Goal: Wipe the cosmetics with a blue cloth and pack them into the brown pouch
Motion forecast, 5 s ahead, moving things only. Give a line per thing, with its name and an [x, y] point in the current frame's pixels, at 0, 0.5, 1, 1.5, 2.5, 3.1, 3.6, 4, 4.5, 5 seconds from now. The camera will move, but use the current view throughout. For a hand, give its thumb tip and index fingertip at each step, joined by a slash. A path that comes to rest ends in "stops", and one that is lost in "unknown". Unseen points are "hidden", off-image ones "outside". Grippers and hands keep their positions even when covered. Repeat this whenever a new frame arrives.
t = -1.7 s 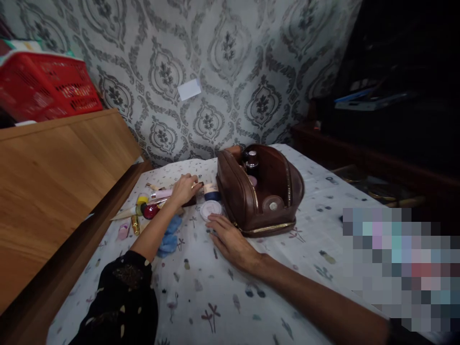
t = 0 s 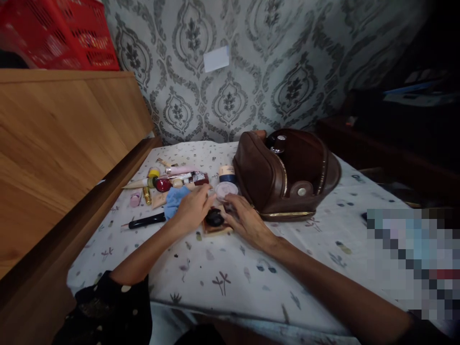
square gold compact with black round top: [215, 219] [216, 222] [218, 227] [218, 228] [221, 216] [214, 213] [217, 215] [218, 221] [234, 222] [216, 221]
blue cloth: [175, 200] [183, 204] [212, 205] [212, 207] [203, 209] [200, 205] [212, 206] [214, 209] [219, 215] [204, 209]
left hand: [214, 195]/[214, 192] [181, 209]/[181, 204] [211, 212]/[214, 210] [216, 212]/[212, 214] [209, 224]/[209, 202] [198, 208]/[203, 203] [202, 209]/[215, 205] [206, 213]/[219, 208] [219, 225]/[237, 228] [196, 216]/[209, 212]
right hand: [224, 213]/[221, 200] [215, 225]/[216, 209] [216, 228]/[217, 200] [215, 232]/[215, 200] [224, 228]/[219, 201] [224, 228]/[219, 201] [226, 225]/[221, 196] [223, 231]/[220, 195] stops

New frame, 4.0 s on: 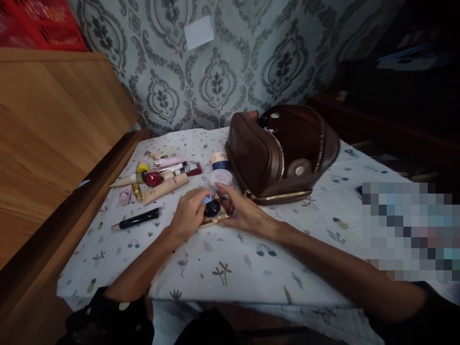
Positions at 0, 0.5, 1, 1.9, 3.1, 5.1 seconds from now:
square gold compact with black round top: [213, 211] [231, 211] [211, 211] [216, 210] [211, 199] [218, 206]
blue cloth: [208, 199] [214, 205] [197, 200] [210, 200] [184, 202] [194, 201]
left hand: [200, 204]/[213, 197] [215, 215]/[234, 216] [190, 209]/[203, 203] [208, 206]/[217, 203] [187, 186]/[188, 186] [196, 194]/[200, 191]
right hand: [220, 221]/[214, 183] [218, 223]/[215, 181] [219, 223]/[214, 182] [217, 224]/[215, 182] [219, 205]/[219, 200] [216, 208]/[221, 204]

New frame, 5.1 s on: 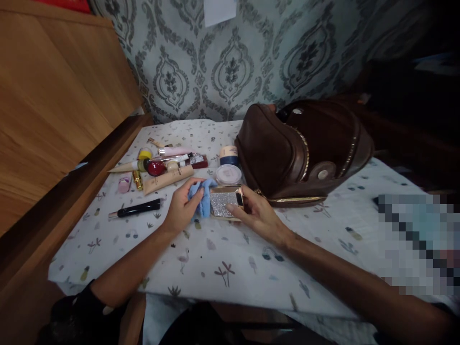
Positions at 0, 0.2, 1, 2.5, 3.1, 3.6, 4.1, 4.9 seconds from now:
square gold compact with black round top: [226, 203] [227, 201] [232, 190] [224, 188] [229, 187] [300, 164] [421, 80] hidden
blue cloth: [203, 196] [204, 198] [207, 202] [213, 205] [202, 196] [196, 209] stops
brown leather pouch: [303, 152] [303, 152] [303, 152] [303, 152] [303, 152] [303, 152] [296, 161] [287, 159]
left hand: [203, 188]/[207, 186] [205, 190]/[208, 186] [207, 192]/[208, 190] [213, 210]/[218, 205] [213, 200]/[205, 192] [236, 157]/[239, 154] [326, 128]/[320, 132] [299, 138]/[304, 141]

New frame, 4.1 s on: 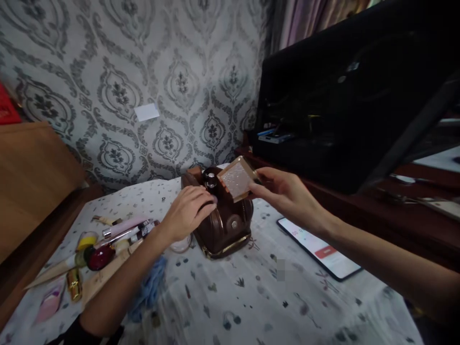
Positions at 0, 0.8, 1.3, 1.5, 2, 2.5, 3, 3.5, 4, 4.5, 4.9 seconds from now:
square gold compact with black round top: [237, 179] hidden hidden hidden hidden hidden hidden hidden [220, 196] stops
left hand: [214, 204]/[216, 202] [206, 210]/[212, 207] [202, 212]/[210, 209] [203, 212]/[210, 209] [204, 211]/[212, 208] [204, 211]/[212, 207] [203, 212]/[211, 206] [202, 214]/[210, 205] [202, 216]/[211, 203] [201, 224]/[205, 204] [164, 260]/[166, 249]
right hand: [245, 184]/[248, 187] [220, 195]/[217, 187] [220, 198]/[219, 191] [220, 199]/[217, 193] [220, 200]/[217, 195] unknown

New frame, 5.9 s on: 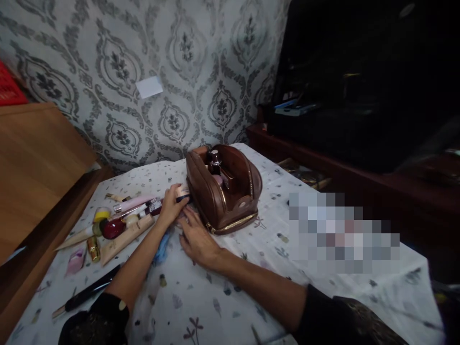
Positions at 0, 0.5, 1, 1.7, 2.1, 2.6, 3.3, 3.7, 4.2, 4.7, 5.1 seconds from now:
blue cloth: [162, 247] [162, 247] [162, 247] [162, 247] [162, 247] [162, 247] [152, 247] [169, 254] [146, 239] [147, 251] [148, 258]
red jar with gold lid: [114, 228] [114, 228] [115, 232] [116, 239] [136, 248] [154, 253] [168, 245] [169, 251] [170, 253] [171, 253] [175, 253]
left hand: [186, 197]/[182, 185] [173, 203]/[169, 187] [122, 221]/[116, 218] [120, 223]/[124, 216] [143, 250]/[142, 226] [162, 262]/[151, 228] [149, 249]/[152, 241] [166, 259]/[172, 237] [141, 245]/[147, 228] [149, 258]/[154, 233] [160, 264]/[160, 252]
right hand: [183, 235]/[173, 217] [184, 232]/[175, 220] [181, 232]/[175, 222] [180, 234]/[174, 227] [179, 236]/[171, 232] [156, 274]/[153, 241] [159, 264]/[168, 238] [167, 261]/[169, 249] [166, 266]/[164, 244] [165, 267]/[163, 247] [167, 267]/[166, 249]

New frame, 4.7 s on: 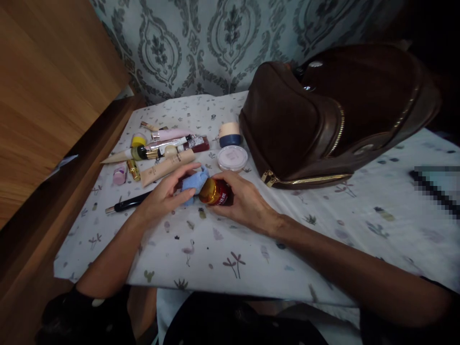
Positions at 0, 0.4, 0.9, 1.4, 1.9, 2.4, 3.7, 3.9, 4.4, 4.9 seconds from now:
blue cloth: [193, 182] [196, 189] [191, 184] [211, 187] [193, 186] [205, 190] [192, 181] [193, 182] [196, 183] [189, 185]
red jar with gold lid: [216, 192] [221, 193] [212, 194] [228, 192] [216, 183] [228, 180] [217, 181] [216, 183] [214, 185] [206, 193]
left hand: [196, 189]/[201, 167] [212, 199]/[209, 187] [198, 176]/[199, 176] [211, 202]/[224, 198] [197, 177]/[199, 177] [208, 193]/[216, 179] [198, 182]/[196, 169] [199, 182]/[195, 174] [202, 186]/[204, 176] [198, 180]/[199, 176]
right hand: [209, 203]/[209, 183] [210, 204]/[212, 186] [210, 205]/[208, 181] [207, 201]/[210, 190] [208, 199]/[211, 176] [213, 190]/[219, 180] [210, 194]/[214, 173] [212, 195]/[211, 169] [210, 198]/[214, 177] [211, 204]/[210, 184]

